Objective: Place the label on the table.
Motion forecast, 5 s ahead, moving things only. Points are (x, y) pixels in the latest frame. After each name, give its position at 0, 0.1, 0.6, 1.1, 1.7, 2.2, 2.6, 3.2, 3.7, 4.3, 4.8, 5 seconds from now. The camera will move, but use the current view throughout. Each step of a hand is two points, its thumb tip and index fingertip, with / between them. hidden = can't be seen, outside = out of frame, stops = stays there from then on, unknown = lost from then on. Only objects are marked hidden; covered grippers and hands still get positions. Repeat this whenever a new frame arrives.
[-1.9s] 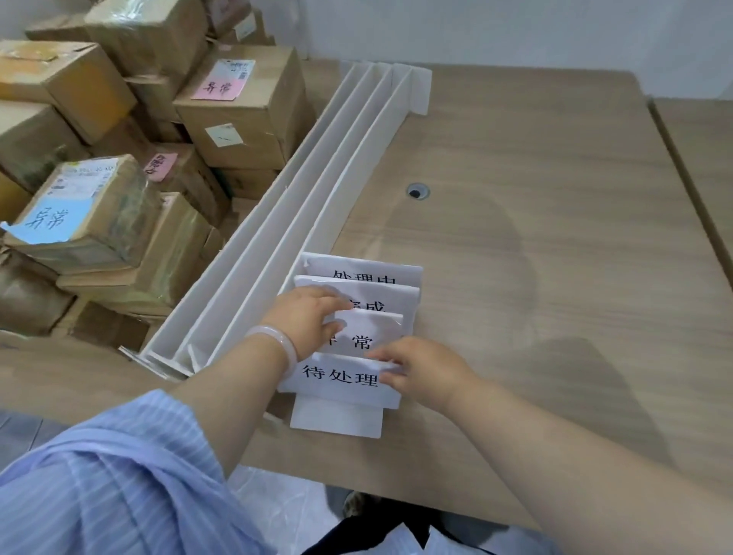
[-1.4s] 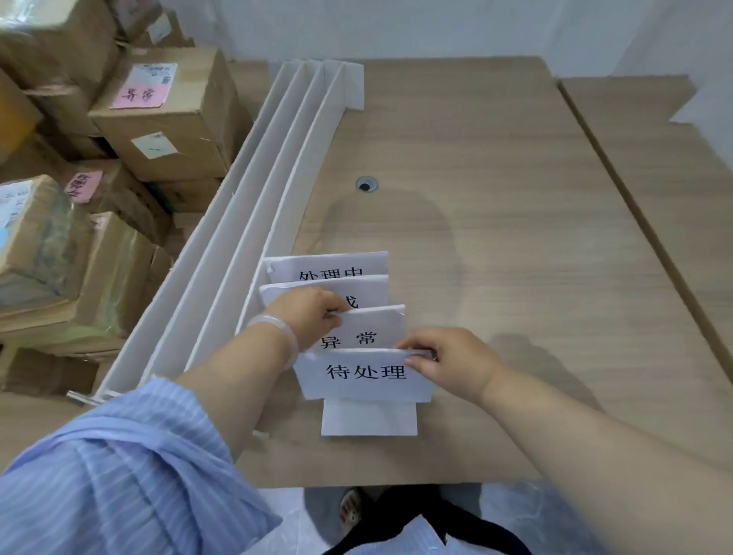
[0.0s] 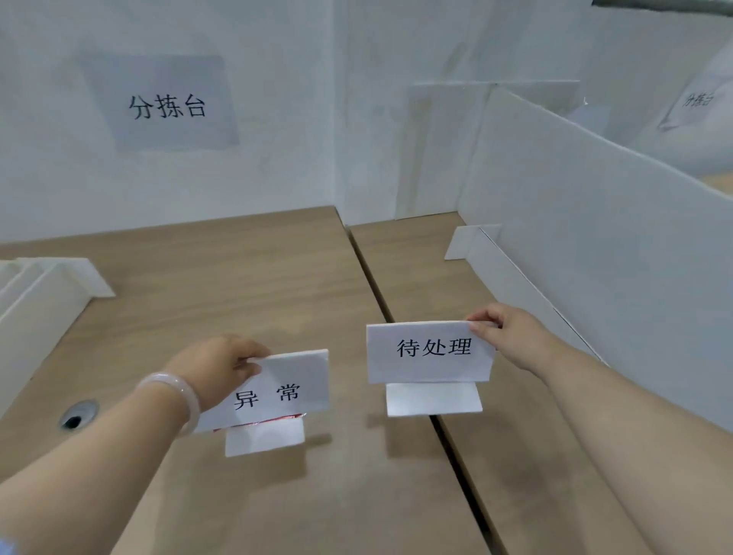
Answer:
white sign reading 待处理: (431, 359) (432, 329) (419, 270) (409, 269) (406, 253) (406, 252) (398, 250) stops
white sign reading 异常: (266, 396) (282, 368) (318, 309) (314, 301) (301, 277) (305, 267) stops
left hand: (254, 362)/(268, 351) (272, 339)/(286, 333) (304, 296)/(324, 286) (299, 283)/(317, 271) (287, 257)/(294, 249) (295, 249)/(295, 236) (300, 292)/(287, 275) (191, 469)/(181, 429) outside outside outside outside
right hand: (470, 324)/(466, 322) (468, 296)/(465, 295) (445, 248)/(442, 247) (434, 243)/(430, 243) (430, 228)/(425, 227) (430, 223)/(428, 215) (388, 267)/(389, 243) (249, 427)/(250, 368) outside outside outside outside

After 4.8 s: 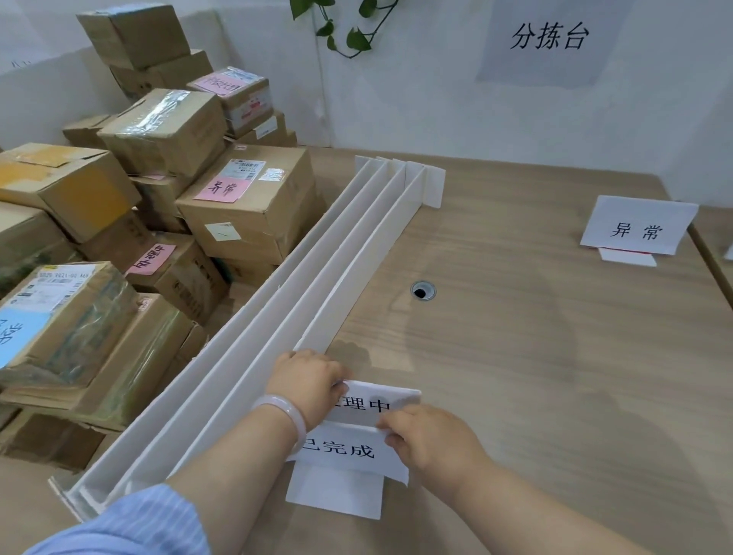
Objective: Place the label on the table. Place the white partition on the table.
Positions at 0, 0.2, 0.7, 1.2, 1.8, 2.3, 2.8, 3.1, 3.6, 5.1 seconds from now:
white sign reading 已完成: (344, 454) (374, 457) (532, 393) (562, 270) (537, 226) (529, 215) stops
white sign reading 处理中: (364, 402) (369, 401) (429, 334) (450, 257) (438, 216) (430, 202) stops
left hand: (343, 375)/(344, 372) (352, 368)/(357, 367) (414, 298)/(419, 295) (438, 226)/(439, 230) (424, 190)/(430, 191) (416, 177)/(419, 179) (418, 191)/(421, 170) (409, 222)/(405, 194) (343, 335)/(330, 303) (297, 416)/(287, 369)
right hand: (386, 427)/(373, 415) (427, 422)/(417, 421) (600, 375)/(590, 376) (620, 255)/(609, 254) (585, 205)/(576, 204) (576, 193)/(566, 190) (561, 203)/(567, 182) (520, 240)/(530, 214) (401, 354)/(406, 312) (394, 404)/(416, 354)

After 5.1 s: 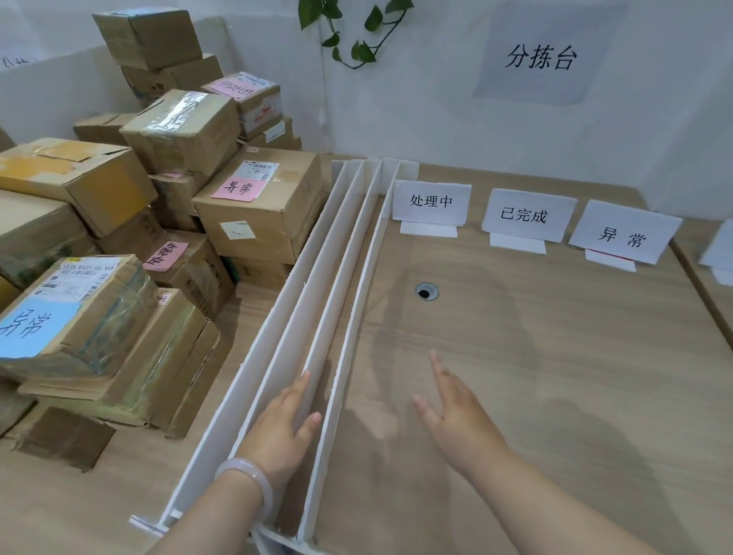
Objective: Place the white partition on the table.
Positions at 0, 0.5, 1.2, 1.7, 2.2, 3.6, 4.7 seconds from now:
long white partition: (350, 320) (350, 320) (350, 320) (370, 321) (365, 328) outside outside
long white partition: (326, 315) (326, 315) (326, 315) (330, 321) (325, 320) (549, 281) (530, 329)
left hand: (318, 407)/(307, 363) (326, 407)/(307, 361) (322, 413)/(302, 358) (304, 420)/(298, 364) (282, 433)/(292, 374) (622, 442)/(644, 369) (632, 454)/(627, 389)
right hand: (414, 394)/(432, 347) (384, 385)/(410, 333) (321, 412)/(354, 362) (329, 428)/(356, 360) (355, 440)/(372, 366) outside outside

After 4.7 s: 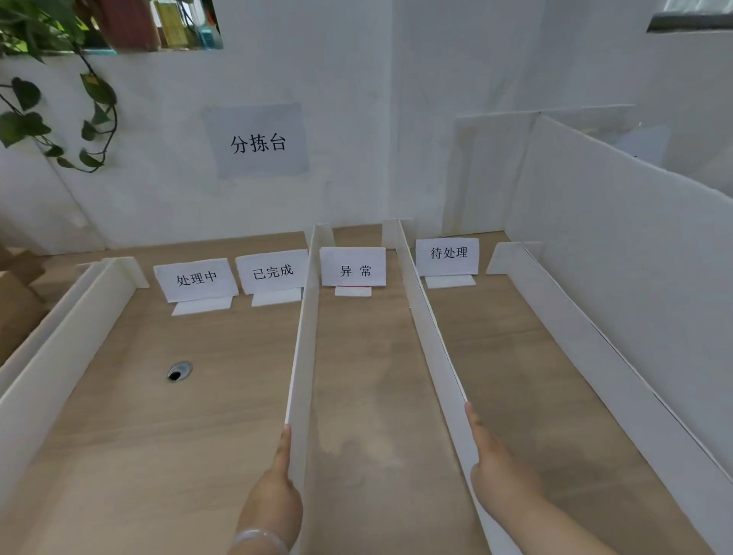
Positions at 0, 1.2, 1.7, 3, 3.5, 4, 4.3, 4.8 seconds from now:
long white partition: (439, 355) (434, 393) (435, 403) (441, 416) stops
long white partition: (301, 372) (288, 418) (283, 438) hidden hidden hidden (296, 425) (296, 422)
long white partition: (613, 378) (613, 378) (613, 378) (613, 378) (630, 389) (655, 405) (676, 420) (706, 442)
left hand: (277, 484)/(279, 422) outside/(266, 493) outside/(260, 528) unknown
right hand: (491, 461)/(471, 398) (491, 524)/(467, 448) outside/(471, 473) unknown

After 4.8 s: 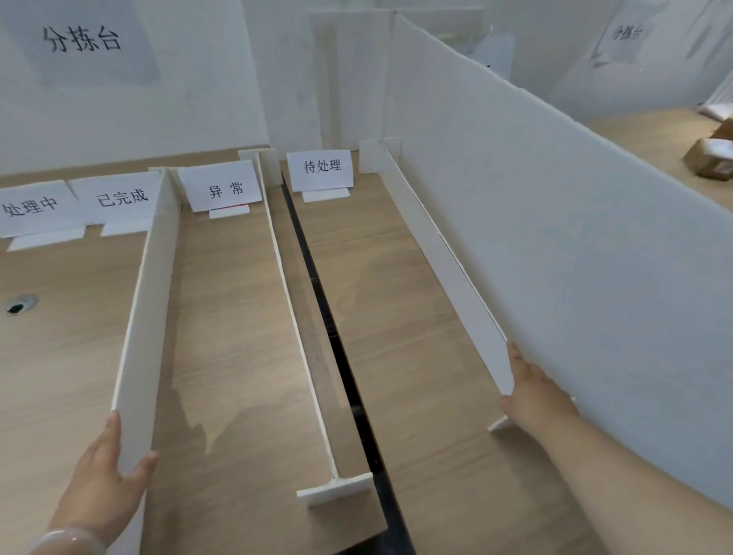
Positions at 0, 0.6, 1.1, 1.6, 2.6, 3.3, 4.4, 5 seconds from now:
long white partition: (292, 303) (292, 303) (296, 307) (297, 302) (276, 278) stops
long white partition: (145, 323) (153, 335) (148, 341) (140, 339) (147, 323) stops
long white partition: (452, 269) (194, 202) stops
left hand: (152, 459)/(109, 419) (158, 443)/(121, 406) (120, 482)/(125, 414) (109, 484)/(116, 408) (116, 445)/(79, 405) outside outside outside
right hand: (508, 393)/(515, 339) (408, 349)/(417, 311) (321, 419)/(299, 363) (329, 422)/(306, 356) (223, 408)/(245, 348) outside outside outside

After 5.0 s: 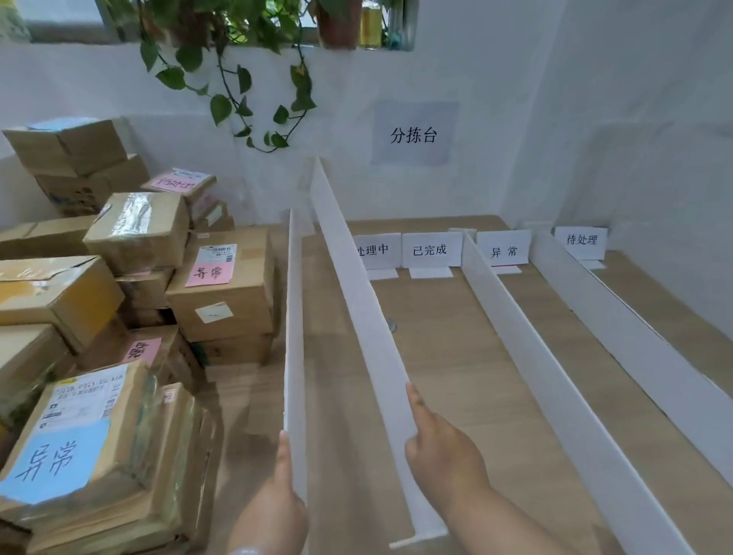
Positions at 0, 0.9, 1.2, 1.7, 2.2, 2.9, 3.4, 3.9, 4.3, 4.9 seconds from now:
long white partition: (369, 326) (449, 301) (444, 302) (442, 306) (431, 356) (431, 376) (416, 374) (407, 376) (407, 385) (405, 387)
long white partition: (294, 360) (337, 336) (337, 338) (327, 343) (315, 366) (280, 384) (275, 387) (273, 386) (273, 387) (267, 399)
left hand: (285, 490)/(265, 426) (337, 445)/(316, 393) (335, 446)/(314, 393) (325, 453)/(305, 402) (309, 489)/(289, 431) (262, 529)/(249, 461) (257, 530)/(238, 464) (250, 537)/(236, 466) (247, 548)/(231, 473) (271, 545)/(239, 475)
right hand: (420, 431)/(414, 375) (492, 367)/(481, 327) (486, 372)/(473, 330) (488, 378)/(477, 335) (488, 450)/(476, 400) (487, 494)/(470, 436) (472, 489)/(452, 430) (453, 496)/(443, 437) (451, 534)/(444, 458) (420, 533)/(443, 465)

